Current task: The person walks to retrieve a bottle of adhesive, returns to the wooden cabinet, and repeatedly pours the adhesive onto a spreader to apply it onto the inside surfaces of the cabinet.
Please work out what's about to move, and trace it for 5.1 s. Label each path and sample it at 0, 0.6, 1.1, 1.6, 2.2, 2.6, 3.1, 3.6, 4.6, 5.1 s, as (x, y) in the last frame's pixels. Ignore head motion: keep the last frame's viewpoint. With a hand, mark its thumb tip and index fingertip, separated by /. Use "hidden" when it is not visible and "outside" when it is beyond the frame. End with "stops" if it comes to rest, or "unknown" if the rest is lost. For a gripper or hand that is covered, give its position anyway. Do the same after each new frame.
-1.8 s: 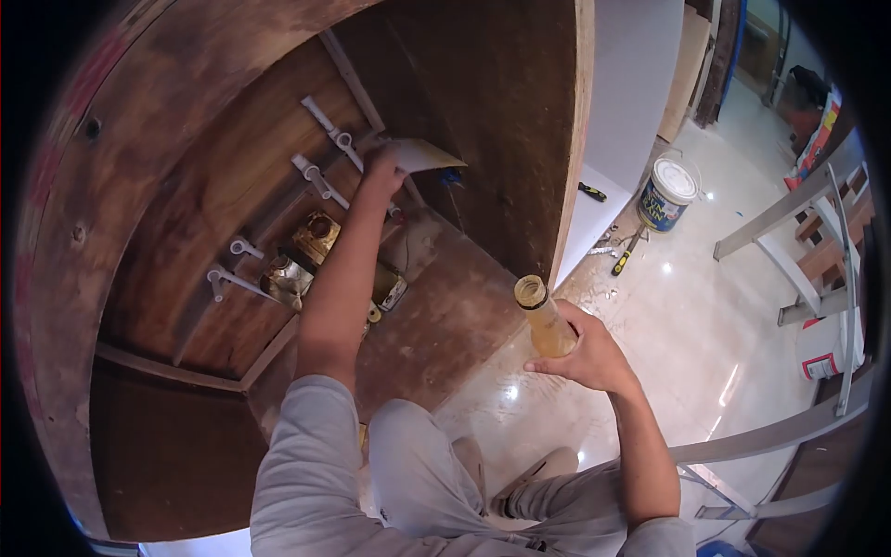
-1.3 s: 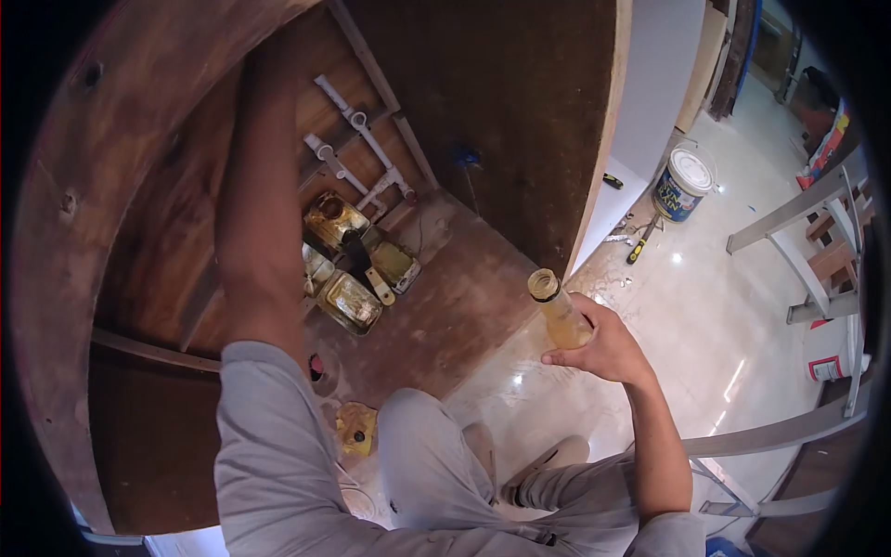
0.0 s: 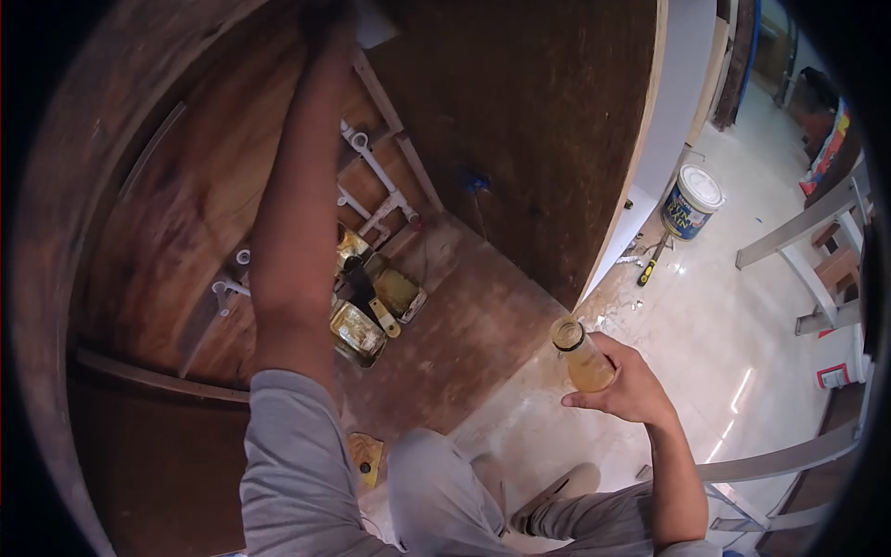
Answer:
white square adhesive spreader: (370, 25) (351, 86) (362, 46) (501, 161) (373, 74) (440, 163) (477, 127) (402, 177) (451, 235) (584, 169)
clear bottle of amber adhesive: (583, 356) (568, 358) (607, 353) (592, 371) (606, 361) (581, 364) (596, 380) (586, 394) (616, 426) (609, 430)
left hand: outside (345, 88)/(343, 83) (370, 43)/(360, 43) (445, 195)/(450, 182) (386, 65)/(378, 67) (428, 183)/(423, 190) (490, 146)/(482, 160) (403, 183)/(397, 179) (457, 257)/(452, 246) (560, 203)/(587, 174)
right hand: (570, 405)/(573, 350) (554, 400)/(559, 347) (593, 394)/(597, 339) (577, 413)/(582, 356) (591, 400)/(597, 345) (567, 409)/(573, 350) (576, 424)/(584, 362) (571, 434)/(577, 373) (594, 466)/(605, 401) (597, 465)/(600, 403)

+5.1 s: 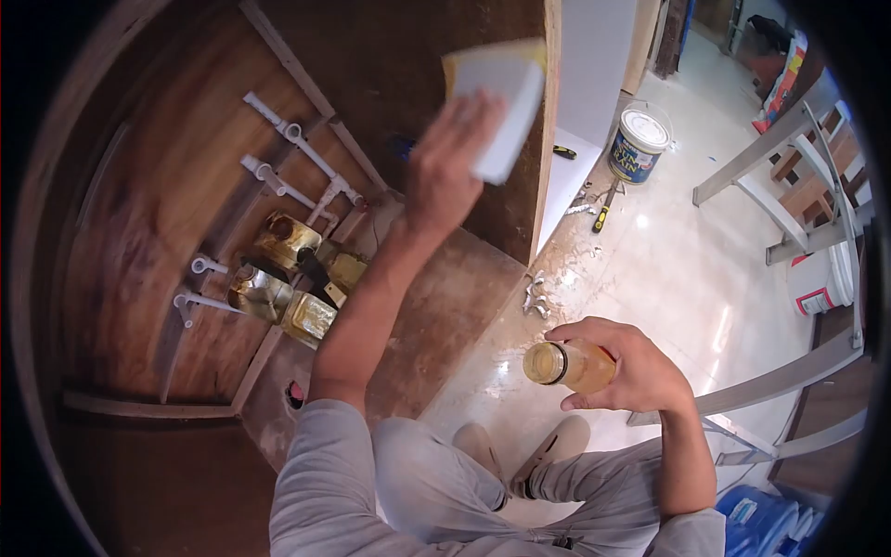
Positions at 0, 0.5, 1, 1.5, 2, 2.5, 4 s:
white square adhesive spreader: (496, 106) (454, 246) (378, 163) (475, 223) (418, 3) (317, 129) (257, 42)
clear bottle of amber adhesive: (574, 365) (567, 363) (571, 364) (572, 372) (567, 389) (562, 397) (555, 323)
left hand: (478, 143)/(499, 109) (450, 254)/(467, 236) (379, 177)/(368, 167) (472, 218)/(468, 206) (350, 4)/(372, 0) (289, 131)/(289, 123) (260, 29)/(249, 34)
right hand: (569, 405)/(558, 337) (565, 407)/(552, 339) (572, 408)/(558, 343) (575, 416)/(558, 353) (575, 435)/(554, 373) (572, 443)/(552, 379) (568, 357)/(544, 303)

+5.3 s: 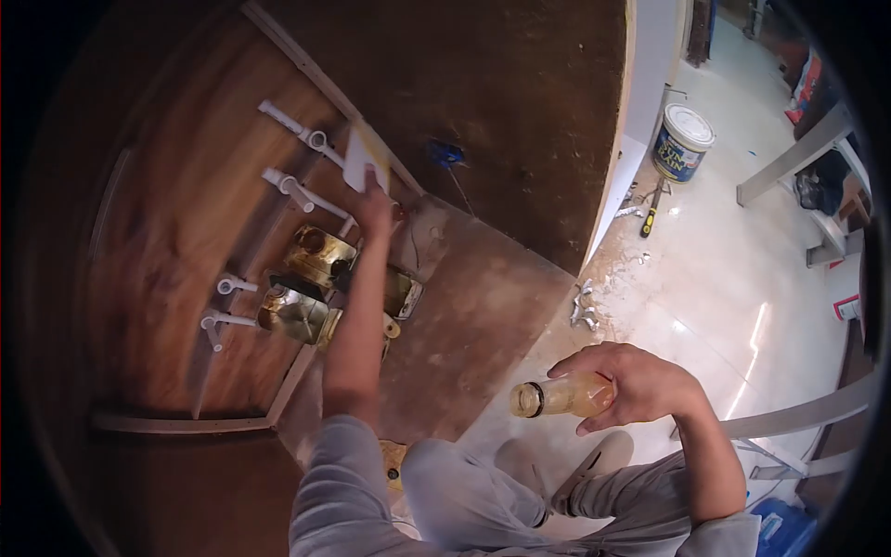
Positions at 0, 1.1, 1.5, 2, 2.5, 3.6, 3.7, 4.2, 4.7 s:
white square adhesive spreader: (366, 157) (381, 155) (439, 220) (471, 228) (490, 190) (499, 271) (511, 268) (515, 239) (530, 243)
clear bottle of amber adhesive: (565, 395) (608, 395) (604, 388) (594, 416) (587, 478) (607, 477) (614, 467) (608, 464) (607, 472)
left hand: (379, 166)/(374, 166) (392, 161)/(376, 166) (439, 226)/(432, 224) (471, 234)/(462, 229) (497, 183)/(491, 176) (496, 265)/(494, 254) (509, 264)/(505, 253) (510, 233)/(507, 224) (526, 239)/(520, 228)
right hand: (586, 432)/(562, 377) (624, 420)/(604, 372) (617, 416)/(597, 367) (615, 442)/(594, 392) (613, 499)/(592, 456) (639, 496)/(621, 455) (645, 486)/(628, 445) (642, 477)/(624, 436) (632, 501)/(616, 456)

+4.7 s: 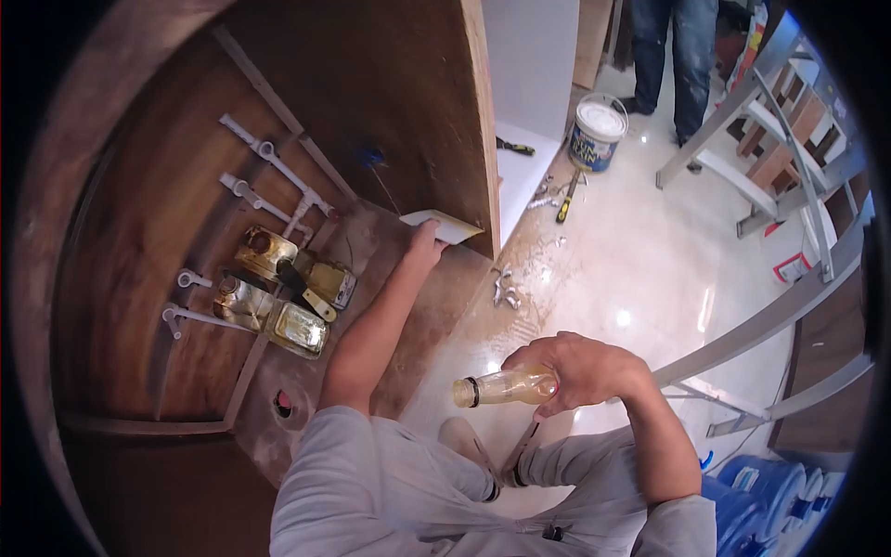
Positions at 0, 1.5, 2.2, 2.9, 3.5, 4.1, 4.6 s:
white square adhesive spreader: (441, 226) (331, 102) (307, 102) (246, 428) (327, 482) (355, 440) (313, 458)
clear bottle of amber adhesive: (510, 387) (502, 362) (476, 364) (452, 407) (482, 421) (484, 424) (480, 429)
left hand: (436, 222)/(433, 214) (326, 113)/(318, 118) (288, 124)/(287, 125) (219, 447)/(234, 424) (321, 497)/(319, 489) (343, 454)/(341, 448) (310, 477)/(312, 465)
right hand: (543, 416)/(516, 372) (528, 391)/(497, 351) (504, 396)/(475, 351) (434, 461)/(418, 391) (468, 457)/(458, 395) (470, 459)/(461, 396) (469, 466)/(457, 405)

